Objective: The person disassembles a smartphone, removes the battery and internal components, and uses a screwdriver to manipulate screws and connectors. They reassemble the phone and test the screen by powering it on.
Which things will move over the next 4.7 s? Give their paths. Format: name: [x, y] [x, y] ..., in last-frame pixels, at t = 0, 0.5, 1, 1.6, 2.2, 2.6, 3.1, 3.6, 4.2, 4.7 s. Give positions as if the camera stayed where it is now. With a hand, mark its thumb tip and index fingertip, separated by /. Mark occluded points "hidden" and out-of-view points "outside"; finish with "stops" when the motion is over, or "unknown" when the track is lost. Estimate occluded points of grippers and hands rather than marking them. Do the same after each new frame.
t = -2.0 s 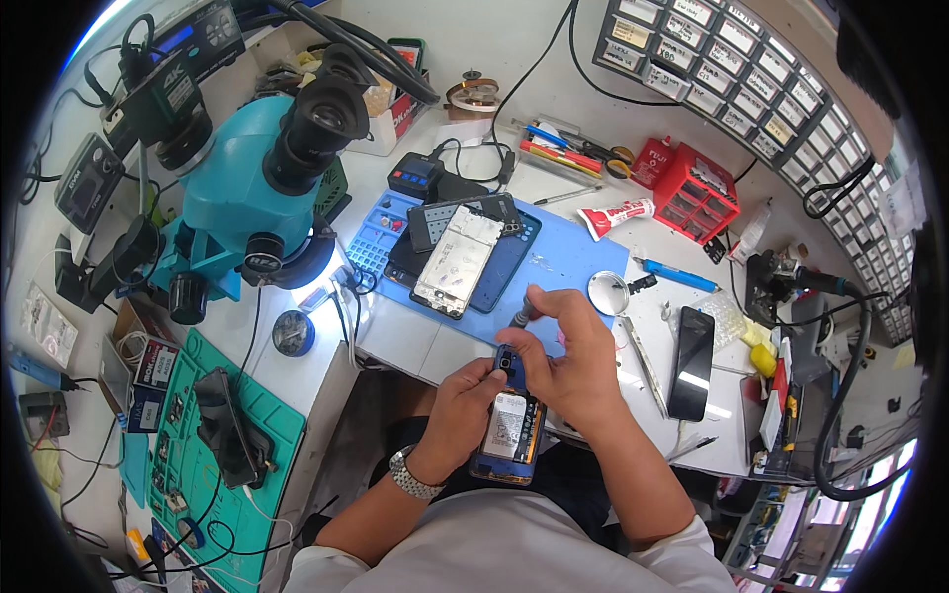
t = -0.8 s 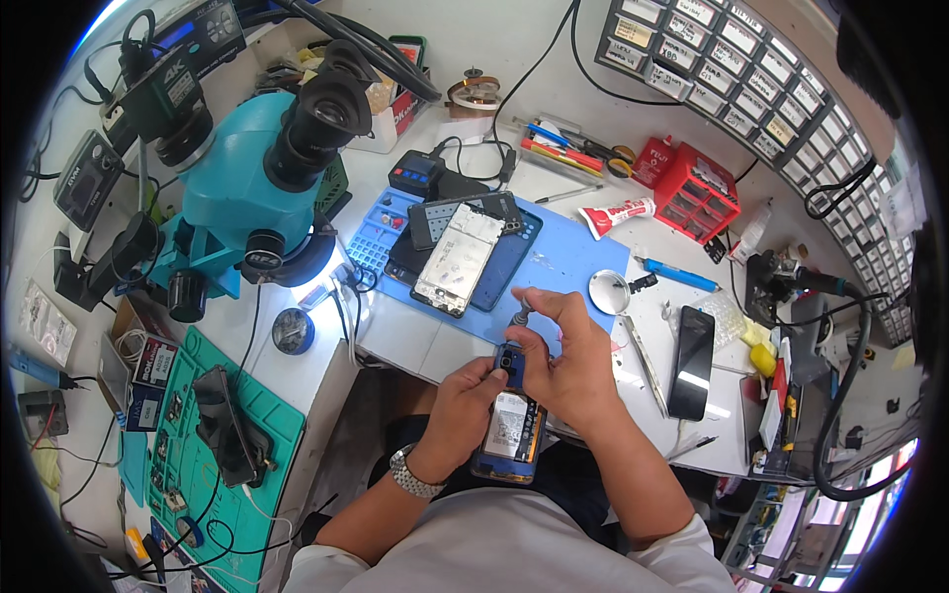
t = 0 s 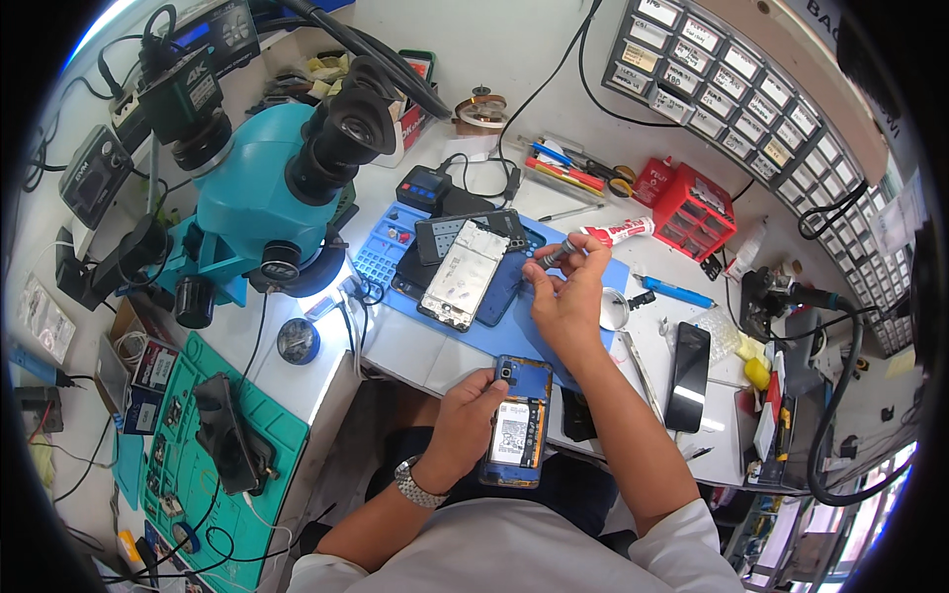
gray precision screwdriver: [553, 258] [585, 305] [597, 331] [595, 332] [593, 338] [595, 339] [586, 347] [577, 348] [583, 344] [583, 342]
right hand: [531, 268]/[567, 238] [562, 301]/[611, 274] [576, 325]/[617, 312] [572, 330]/[616, 313] [570, 339]/[617, 316] [572, 341]/[620, 317] [563, 354]/[610, 329] [568, 355]/[592, 333] [570, 348]/[593, 333] [567, 349]/[586, 326]

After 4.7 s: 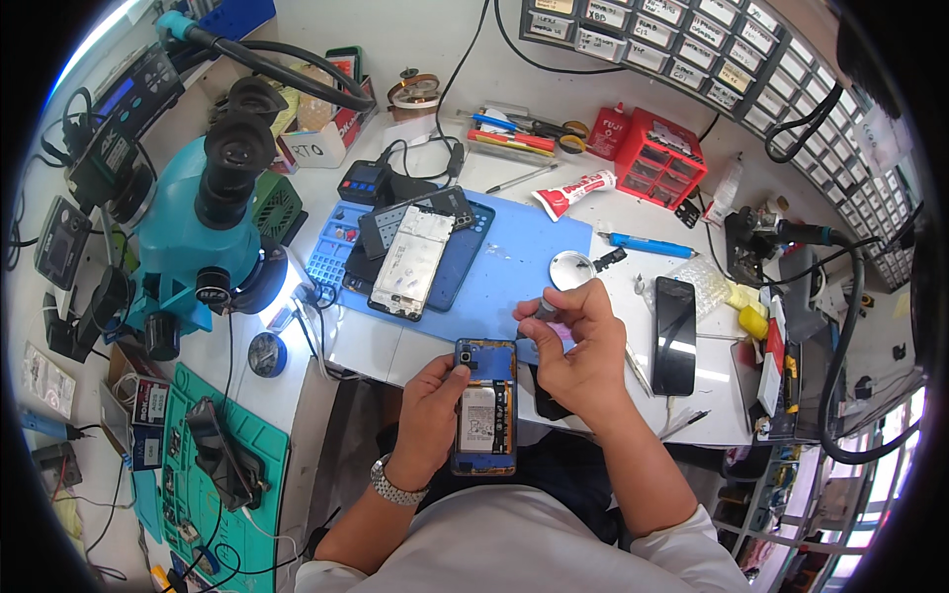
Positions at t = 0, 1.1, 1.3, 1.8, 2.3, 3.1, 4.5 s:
gray precision screwdriver: [541, 314] [535, 316] [540, 316] [544, 324] [439, 236] hidden [477, 179]
left hand: [465, 366]/[481, 361] [491, 379]/[478, 362] stops
right hand: [525, 324]/[541, 297] [527, 328]/[549, 304] [537, 325]/[552, 306] [535, 329]/[553, 306] [453, 257]/[431, 232] [274, 202]/[262, 192] [465, 196]/[472, 140]

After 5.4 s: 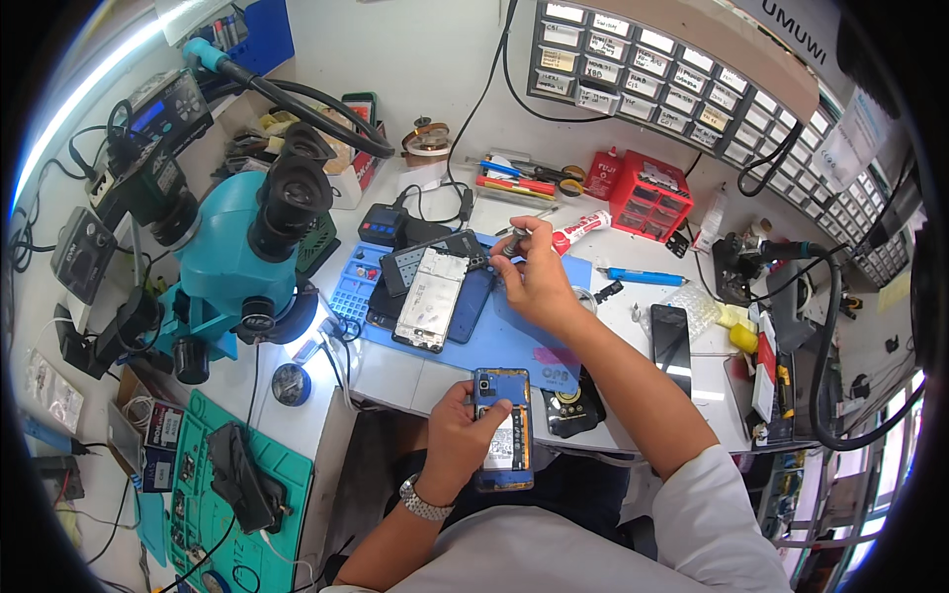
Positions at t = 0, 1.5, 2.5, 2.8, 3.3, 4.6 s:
gray precision screwdriver: [509, 248] [572, 360] [569, 364] [569, 362] [566, 369] [553, 390]
right hand: [499, 260]/[515, 223] [544, 369]/[586, 337] [544, 373]/[585, 338] [544, 371]/[585, 338] [539, 381]/[584, 341] [542, 396]/[549, 374]

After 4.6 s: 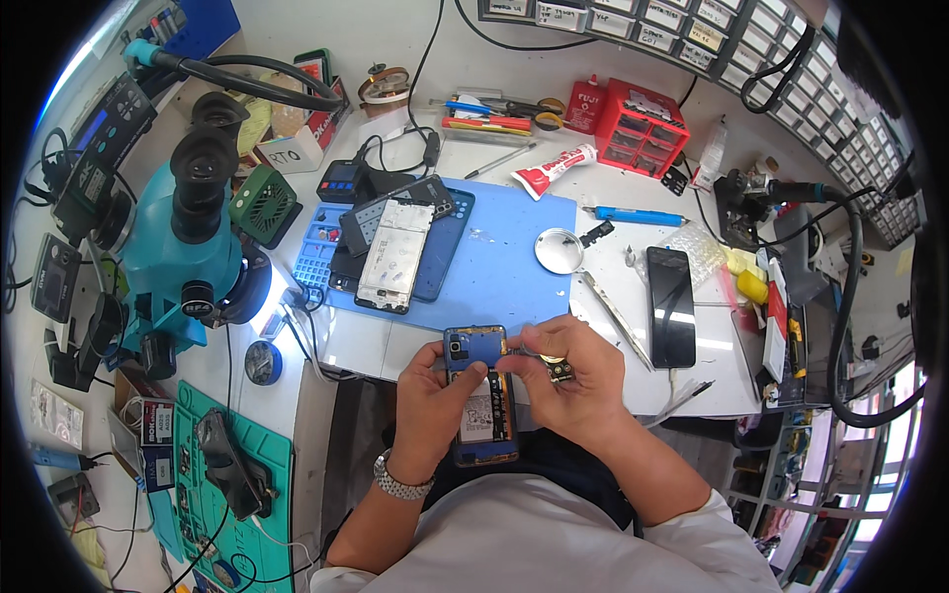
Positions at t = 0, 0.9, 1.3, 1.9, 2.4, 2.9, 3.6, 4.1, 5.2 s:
blue smartphone without back cover: [480, 396] [481, 396] [482, 395] [480, 395] [482, 351] [472, 323] [500, 349] [500, 348] [513, 353]
gray precision screwdriver: [529, 351] [526, 347] [526, 346] [531, 347] [542, 399] [575, 366] [561, 340] [565, 342] [581, 352]
left hand: [480, 366]/[468, 349] [483, 366]/[469, 348] [482, 366]/[468, 348] [483, 365]/[469, 347] [478, 327]/[458, 294] [465, 346]/[457, 269] [515, 385]/[490, 295] [521, 393]/[481, 292] [534, 402]/[493, 303]
right hand: [518, 358]/[523, 334] [524, 351]/[528, 329] [524, 354]/[526, 335] [521, 349]/[528, 318] [504, 438]/[517, 367] [525, 389]/[529, 354] [525, 356]/[518, 345] [531, 362]/[525, 352] [542, 368]/[536, 358]

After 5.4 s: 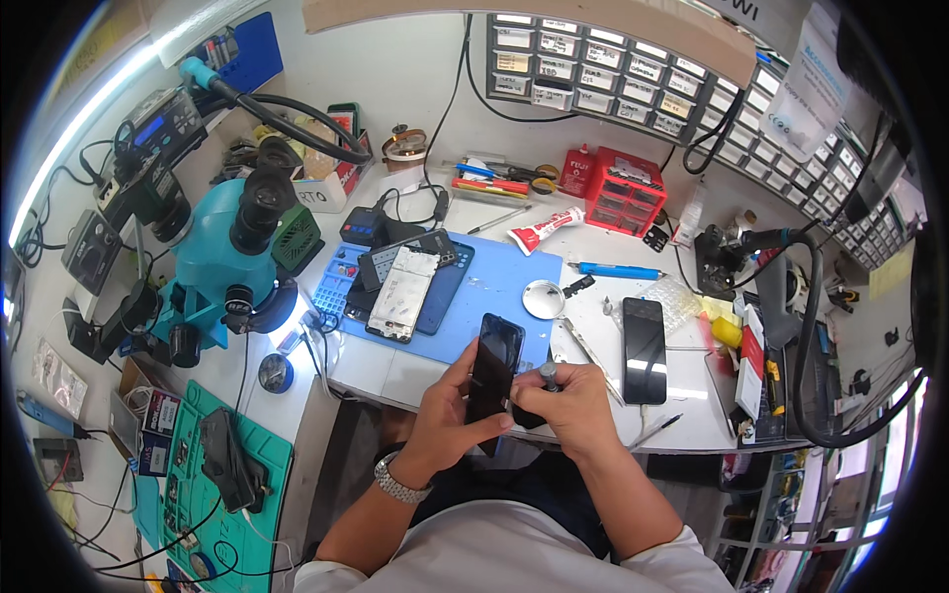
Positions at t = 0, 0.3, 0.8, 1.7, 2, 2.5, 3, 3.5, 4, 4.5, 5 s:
gray precision screwdriver: [550, 380] [548, 378] [553, 379] [555, 378] [554, 378] [555, 378] [554, 378] [555, 378] [554, 378] [555, 367] [560, 360]
left hand: [510, 422]/[481, 340] [508, 423]/[479, 339] [511, 423]/[484, 339] [513, 421]/[482, 335] [511, 420]/[481, 336] [512, 420]/[481, 333] [512, 422]/[481, 335] [512, 422]/[481, 336] [511, 421]/[481, 337] [507, 404]/[466, 329] [468, 410]/[464, 338]
right hand: [517, 394]/[513, 388] [513, 391]/[512, 389] [519, 393]/[515, 385] [520, 391]/[516, 386] [519, 390]/[516, 384] [519, 390]/[517, 383] [518, 394]/[518, 389] [519, 394]/[517, 388] [519, 392]/[515, 386] [526, 375]/[521, 370] [531, 363]/[526, 360]

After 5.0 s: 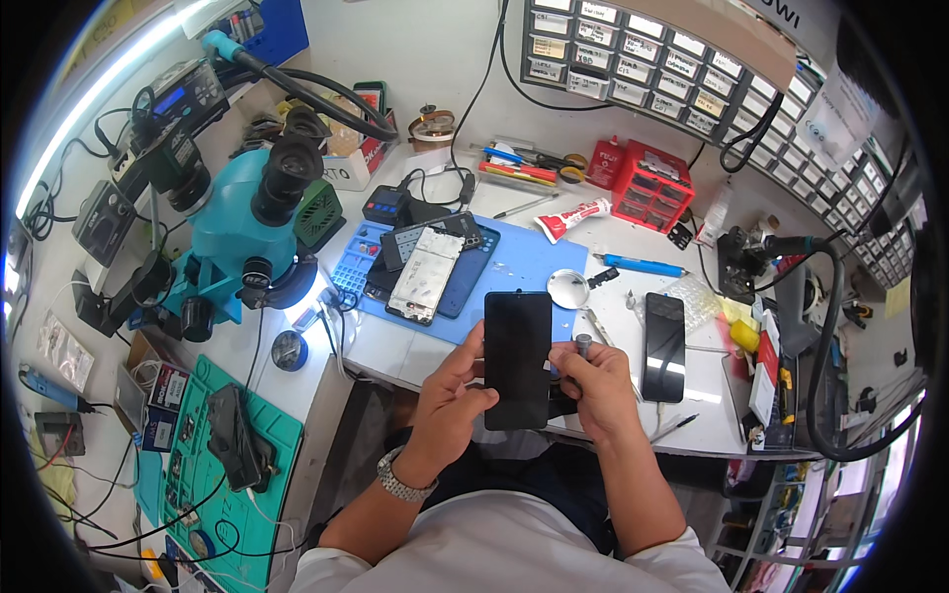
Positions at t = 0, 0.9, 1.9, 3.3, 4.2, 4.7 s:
blue smartphone without back cover: [517, 360] [518, 360] [553, 247] [553, 262] [508, 260] [487, 257]
gray precision screwdriver: [583, 351] [581, 350] [609, 258] [612, 264] [586, 282] [548, 321]
left hand: [488, 397]/[488, 323] [489, 396]/[486, 323] [539, 272]/[532, 206] [534, 301]/[526, 230] [473, 232]/[531, 226] [440, 229]/[519, 220]
right hand: [554, 352]/[549, 350] [552, 352]/[547, 349] [582, 247]/[578, 248] [585, 257]/[579, 256] [553, 277]/[554, 261] [514, 337]/[524, 303]

